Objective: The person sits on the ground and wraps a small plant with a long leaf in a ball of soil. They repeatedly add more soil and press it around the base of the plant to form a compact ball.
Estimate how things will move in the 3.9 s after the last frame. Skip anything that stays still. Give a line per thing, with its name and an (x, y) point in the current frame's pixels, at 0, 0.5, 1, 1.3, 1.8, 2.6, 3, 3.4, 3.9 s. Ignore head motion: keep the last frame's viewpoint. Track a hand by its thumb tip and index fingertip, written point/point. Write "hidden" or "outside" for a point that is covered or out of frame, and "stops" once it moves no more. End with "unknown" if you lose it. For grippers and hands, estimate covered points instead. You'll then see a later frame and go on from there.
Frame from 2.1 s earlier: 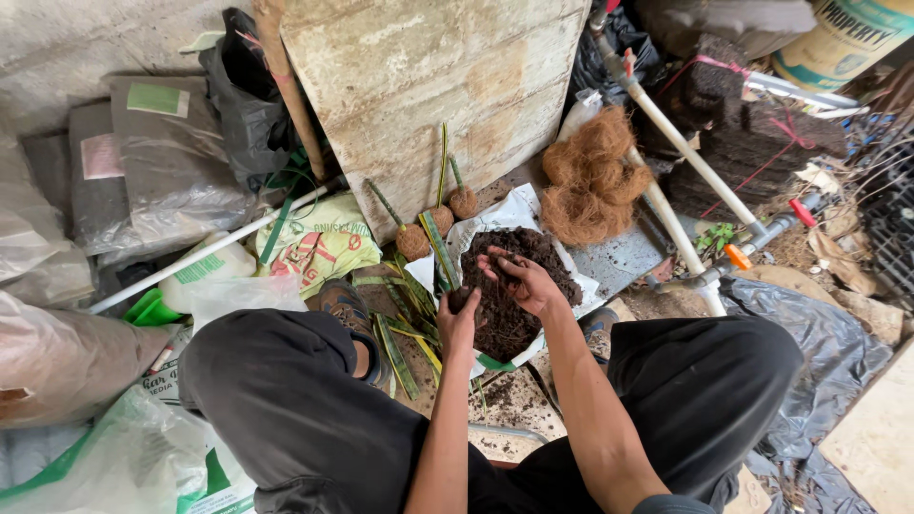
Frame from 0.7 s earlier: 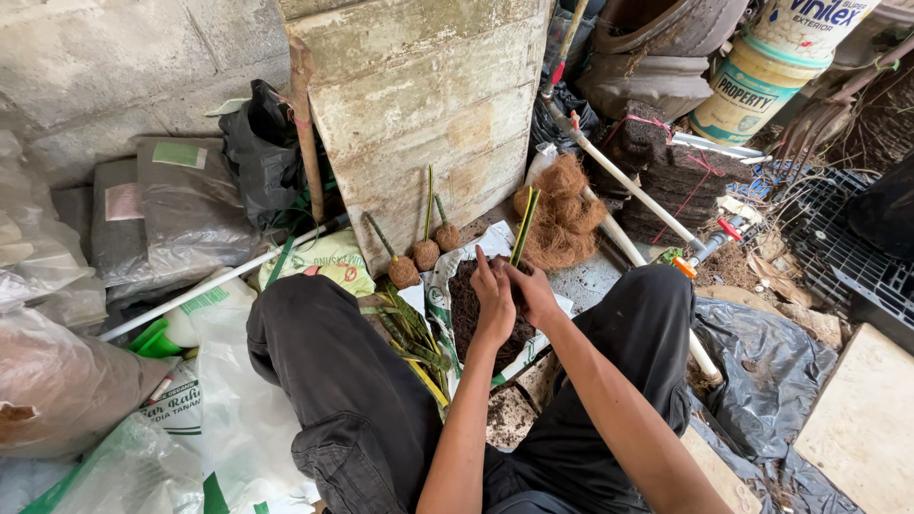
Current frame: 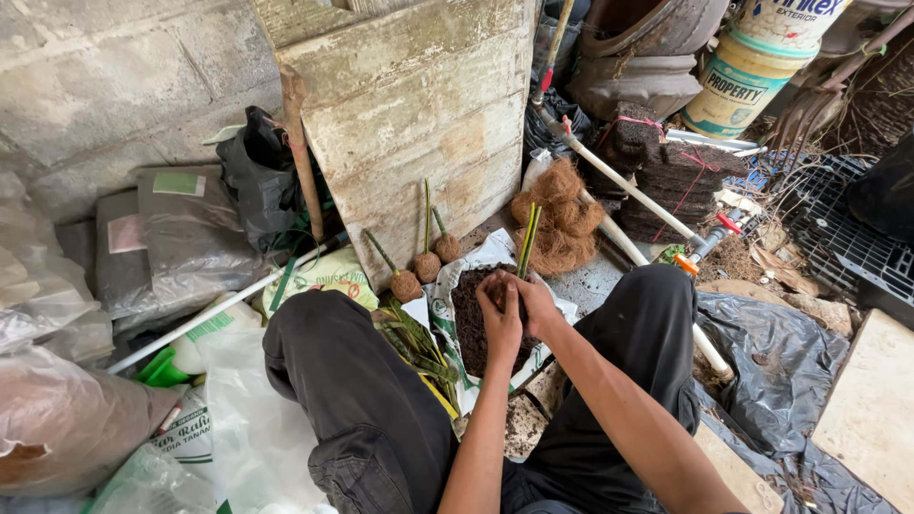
snake plant cutting with dark soil ball: (520, 283) (517, 286) (529, 289) (543, 282) (564, 271) (531, 285) (528, 282) (534, 286) (524, 278)
left hand: (512, 286)/(496, 276) (484, 285)/(507, 289) (489, 288)/(504, 304) (508, 303)/(511, 310) (498, 308)/(493, 297) (495, 283)/(500, 275) (504, 280)/(514, 265) (509, 280)/(490, 261) (502, 280)/(496, 268)
right hand: (504, 271)/(505, 275) (516, 267)/(509, 269) (523, 265)/(522, 268) (541, 257)/(535, 256) (567, 247)/(562, 249) (534, 264)/(530, 264) (527, 262)/(521, 270) (526, 269)/(525, 266) (528, 267)/(511, 249)

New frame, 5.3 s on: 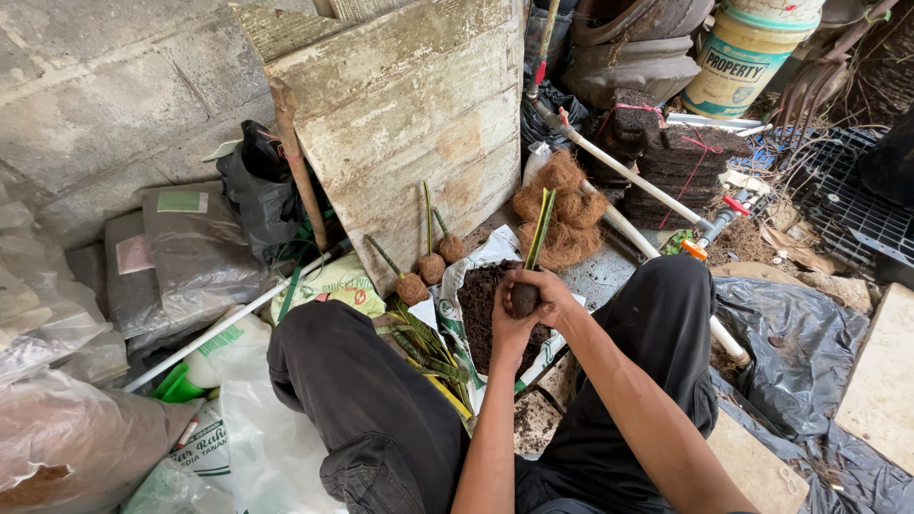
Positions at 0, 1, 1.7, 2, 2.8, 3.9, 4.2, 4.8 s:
left hand: (553, 304)/(515, 273) (515, 294)/(508, 280) (508, 292)/(508, 286) (520, 294)/(510, 285) (528, 297)/(505, 272) (550, 306)/(514, 269) (519, 295)/(508, 273) (531, 298)/(512, 276)
right hand: (513, 271)/(516, 275) (517, 260)/(518, 269) (526, 261)/(512, 267) (514, 265)/(515, 267) (525, 261)/(511, 267) (511, 274)/(511, 277) (516, 282)/(496, 265) (511, 276)/(505, 273)

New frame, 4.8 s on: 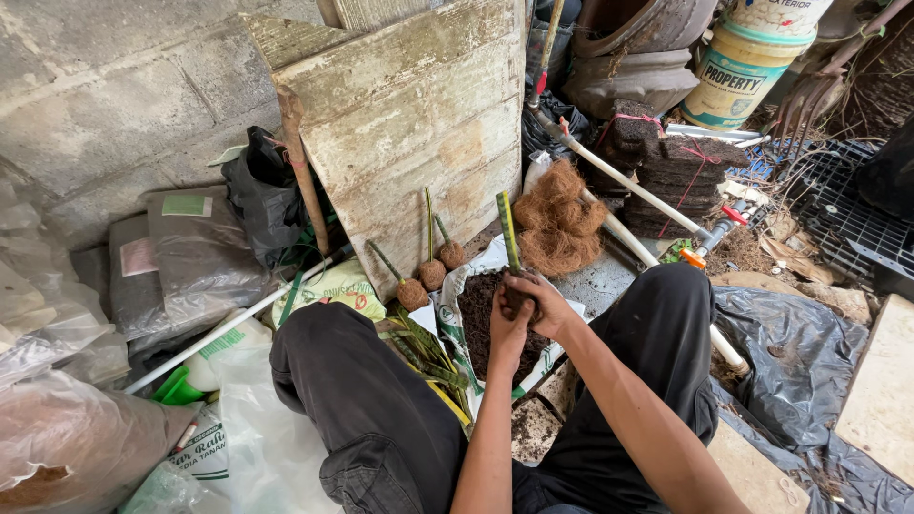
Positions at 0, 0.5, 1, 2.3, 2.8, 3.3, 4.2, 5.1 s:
left hand: (530, 303)/(512, 281) (523, 302)/(497, 282) (493, 287)/(487, 280) (500, 286)/(502, 279) (505, 285)/(499, 277) (523, 289)/(509, 276) (533, 296)/(516, 282) (550, 317)/(513, 274)
right hand: (510, 281)/(505, 278) (517, 284)/(497, 283) (521, 279)/(506, 259) (530, 267)/(508, 260) (508, 271)/(495, 272) (510, 269)/(502, 276) (515, 270)/(512, 277) (511, 277)/(509, 280)

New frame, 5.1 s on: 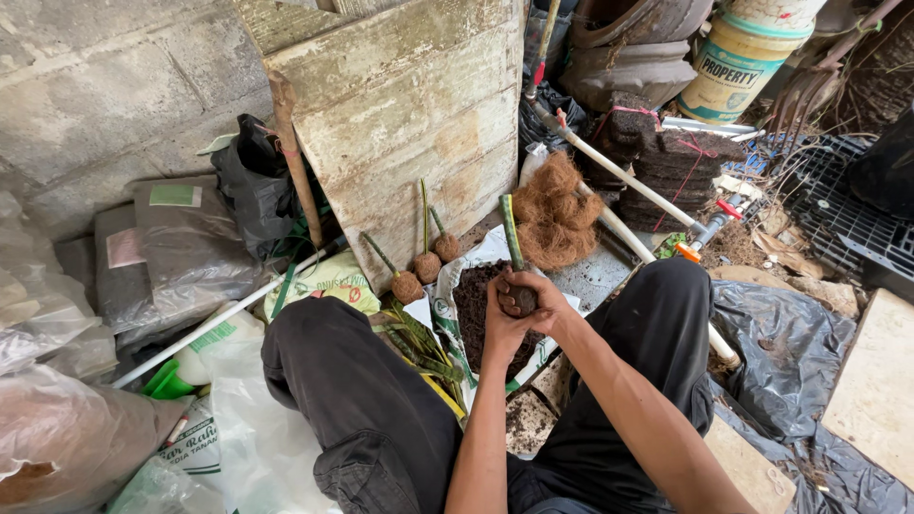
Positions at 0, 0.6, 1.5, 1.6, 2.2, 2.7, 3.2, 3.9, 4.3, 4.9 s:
snake plant cutting with dark soil ball: (521, 291) (520, 289) (520, 292) (521, 289) (522, 275) (512, 269) (508, 273) (520, 280) stops
left hand: (551, 313)/(514, 269) (550, 316)/(501, 268) (547, 307)/(513, 272) (545, 307)/(515, 274) (533, 292)/(507, 270) (499, 275)/(509, 267) (507, 276)/(506, 275) (512, 279)/(515, 270) (531, 289)/(507, 276) (534, 281)/(498, 260)
right hand: (512, 272)/(510, 275) (523, 270)/(510, 276) (512, 274)/(508, 277) (511, 275)/(507, 276) (526, 257)/(519, 255) (525, 261)/(516, 250) (518, 255)/(499, 249) (513, 268)/(508, 258) (531, 253)/(507, 247) (525, 262)/(514, 270)

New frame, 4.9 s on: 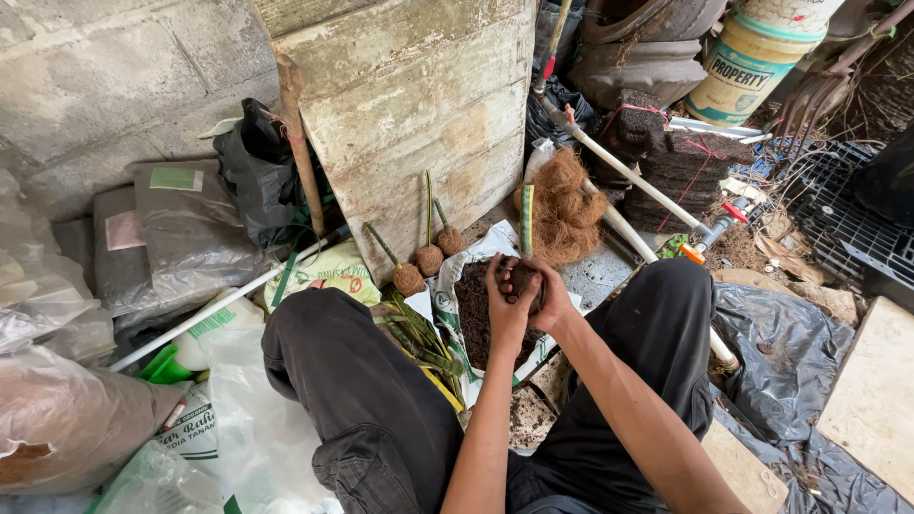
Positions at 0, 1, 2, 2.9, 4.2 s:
left hand: (537, 278)/(500, 256) (546, 287)/(514, 258) (550, 297)/(518, 270) (543, 297)/(520, 274) (542, 297)/(514, 267)
right hand: (528, 259)/(516, 267) (525, 254)/(518, 265) (523, 266)/(518, 274) (516, 275)/(514, 282) (523, 267)/(511, 274)

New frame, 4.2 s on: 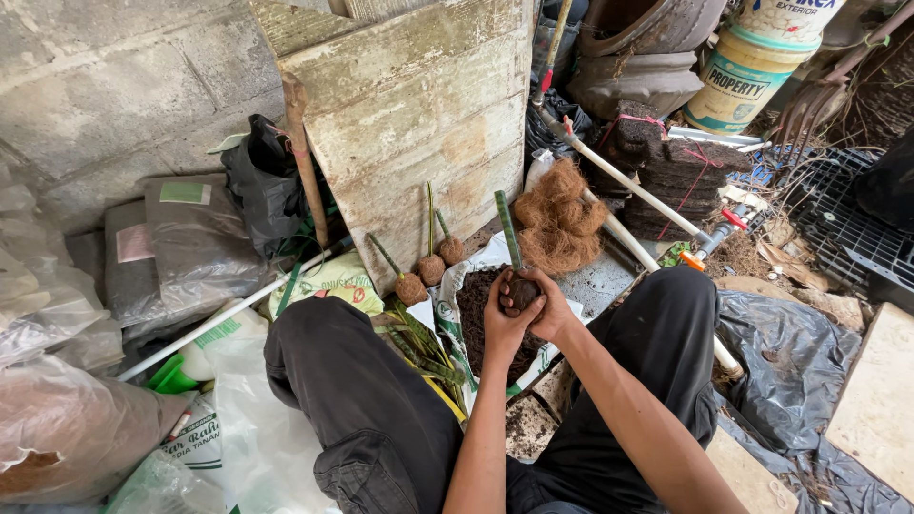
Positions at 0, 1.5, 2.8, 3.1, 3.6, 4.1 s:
left hand: (543, 300)/(515, 271) (544, 316)/(519, 271) (510, 291)/(507, 272) stops

